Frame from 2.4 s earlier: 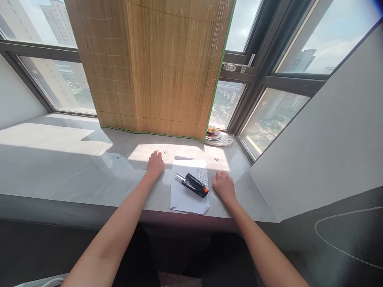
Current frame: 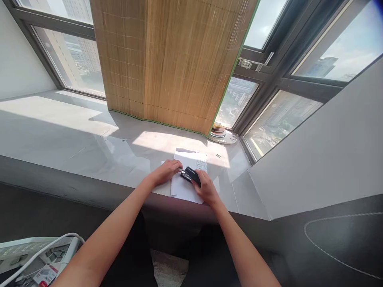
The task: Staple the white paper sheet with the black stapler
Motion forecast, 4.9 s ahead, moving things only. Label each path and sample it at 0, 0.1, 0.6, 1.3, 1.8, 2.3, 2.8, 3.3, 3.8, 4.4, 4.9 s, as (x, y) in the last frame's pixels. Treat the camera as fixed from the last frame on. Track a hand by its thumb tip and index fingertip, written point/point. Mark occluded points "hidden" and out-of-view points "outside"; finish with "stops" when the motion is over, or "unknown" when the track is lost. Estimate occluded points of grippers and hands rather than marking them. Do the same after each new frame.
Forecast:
black stapler with orange button: (191, 176) (192, 176) (191, 176) (200, 176) (196, 183) (224, 181) (213, 175) (212, 173) (211, 173) (220, 170) (217, 168)
left hand: (179, 170)/(182, 170) (179, 170)/(182, 170) (180, 170)/(183, 171) (180, 172)/(181, 174) (186, 182)/(187, 174) (199, 188)/(205, 178) (203, 192)/(210, 181) (203, 192)/(210, 181) (203, 192)/(210, 180) (203, 191)/(208, 175) (163, 155)/(161, 148)
right hand: (193, 180)/(192, 172) (193, 180)/(192, 172) (193, 180)/(192, 172) (200, 179)/(201, 171) (196, 187)/(196, 179) (225, 183)/(225, 177) (217, 176)/(211, 167) (216, 176)/(209, 167) (216, 177)/(207, 169) (225, 173)/(223, 162) (218, 171)/(220, 167)

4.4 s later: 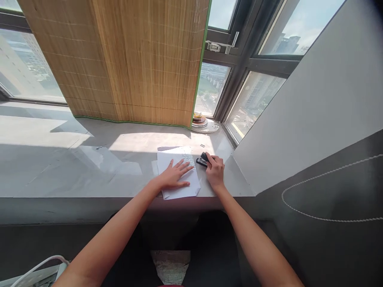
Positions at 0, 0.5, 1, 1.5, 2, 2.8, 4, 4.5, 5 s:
black stapler with orange button: (205, 160) (202, 160) (192, 164) (204, 170) (204, 170) (204, 170) (176, 162) (175, 168) (176, 168)
white paper sheet: (178, 172) (178, 172) (193, 177) (204, 178) (179, 175) (144, 175) (176, 173) stops
left hand: (190, 185)/(194, 168) (145, 157)/(142, 150) (141, 158)/(137, 151) (141, 158)/(137, 152) (133, 158)/(135, 152) (108, 161)/(108, 155) (163, 174)/(165, 165) (165, 177)/(163, 162) (165, 181)/(162, 163)
right hand: (210, 162)/(206, 153) (202, 162)/(203, 158) (194, 169)/(193, 166) (205, 150)/(205, 147) (174, 152)/(177, 144) (142, 159)/(136, 158) (174, 168)/(177, 165) (177, 172)/(174, 163) (190, 165)/(191, 175)

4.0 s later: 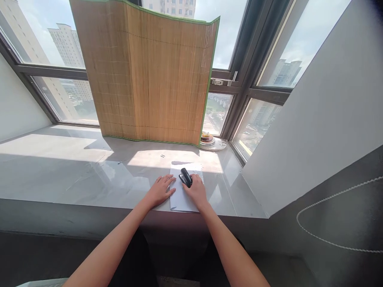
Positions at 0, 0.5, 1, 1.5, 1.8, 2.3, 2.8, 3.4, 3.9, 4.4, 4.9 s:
black stapler with orange button: (186, 178) (185, 183) (186, 183) (186, 184) (185, 182) (168, 184) (187, 184) stops
small strip of staples: hidden hidden hidden hidden hidden hidden (156, 182) (183, 183) (213, 161) stops
left hand: (174, 188)/(176, 179) (176, 192)/(175, 177) (176, 195)/(174, 177) (176, 195)/(173, 177) (151, 169)/(160, 166) (152, 175)/(161, 170) (154, 176)/(162, 171) (173, 172)/(178, 168) (154, 176)/(149, 171) (155, 176)/(150, 171) (164, 160)/(166, 155)
right hand: (185, 183)/(187, 180) (187, 187)/(185, 178) (200, 180)/(201, 191) (195, 176)/(195, 181) (184, 185)/(183, 181) (170, 190)/(161, 190) (186, 188)/(188, 182) (183, 186)/(184, 181) (212, 159)/(214, 161) (213, 167)/(213, 168) (214, 168)/(214, 169)

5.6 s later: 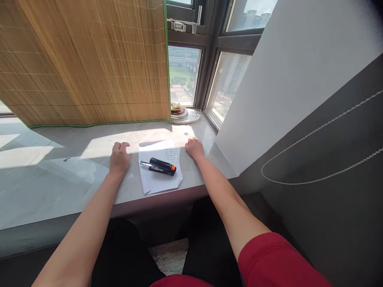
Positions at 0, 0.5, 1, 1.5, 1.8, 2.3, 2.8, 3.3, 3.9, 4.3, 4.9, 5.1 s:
black stapler with orange button: (162, 167) (162, 167) (162, 167) (162, 167) (162, 167) (162, 167) (162, 167) (162, 166) (162, 166) (165, 162) (169, 159) (188, 153)
left hand: (124, 150)/(130, 146) (189, 187)/(203, 186) (208, 214)/(221, 201) (210, 216)/(220, 207) (208, 215)/(219, 206) (164, 175)/(164, 171) (143, 164)/(145, 163) (149, 165)/(150, 166) (146, 165)/(148, 164) (154, 168)/(149, 156) (153, 166)/(155, 159) (153, 171)/(154, 163)
right hand: (188, 143)/(188, 143) (188, 143)/(188, 143) (188, 143)/(187, 143) (188, 143)/(188, 143) (188, 143)/(188, 144) (189, 143)/(188, 144) (163, 164)/(166, 157) (163, 170)/(163, 168) (163, 169)/(164, 167) (166, 162)/(166, 162) (168, 162)/(170, 158) (188, 153)/(187, 147)

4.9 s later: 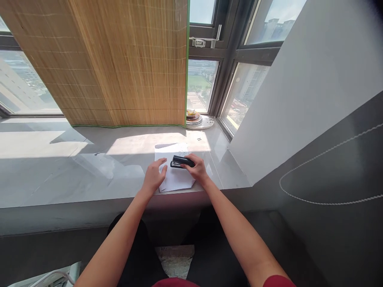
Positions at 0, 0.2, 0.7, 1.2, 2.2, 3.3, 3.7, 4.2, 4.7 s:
black stapler with orange button: (182, 162) (200, 157) (201, 160) (197, 159) (193, 160) (200, 157) (204, 156) (174, 156) (198, 155)
white paper sheet: (175, 169) (175, 169) (176, 168) (177, 170) (177, 170) (177, 170) (177, 170) (177, 172) (198, 169)
left hand: (167, 167)/(169, 161) (167, 171)/(168, 164) (181, 174)/(186, 166) (182, 176)/(193, 168) (186, 179)/(195, 172) (186, 179)/(195, 166) (178, 160)/(184, 153) (138, 157)/(137, 153) (138, 157)/(137, 153)
right hand: (181, 164)/(183, 160) (201, 157)/(201, 151) (203, 161)/(198, 155) (205, 160)/(197, 155) (199, 164)/(190, 157) (205, 156)/(200, 149) (205, 155)/(206, 150) (176, 160)/(176, 158) (198, 152)/(204, 150)

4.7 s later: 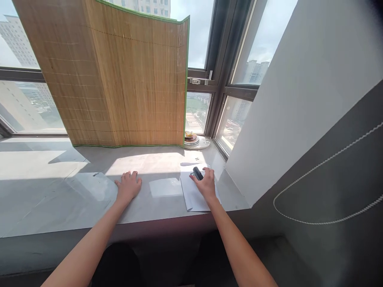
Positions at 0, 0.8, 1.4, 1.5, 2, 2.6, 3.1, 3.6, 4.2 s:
black stapler with orange button: (197, 175) (199, 181) (199, 181) (199, 181) (199, 181) (199, 181) (199, 181) (199, 181) (165, 184)
white paper sheet: (197, 190) (200, 188) (205, 190) (205, 190) (159, 194) (136, 199) (162, 197) (166, 196) (166, 196)
left hand: (138, 177)/(136, 173) (134, 178)/(135, 173) (107, 184)/(103, 179) (106, 185)/(102, 179) (105, 185)/(104, 180) (101, 187)/(104, 180) stops
right hand: (197, 172)/(202, 169) (222, 177)/(221, 182) (197, 167)/(194, 162) (195, 168)/(193, 163) (154, 170)/(156, 163) (136, 173)/(130, 172) (161, 176)/(156, 179) (170, 166)/(166, 167) (168, 187)/(165, 181)

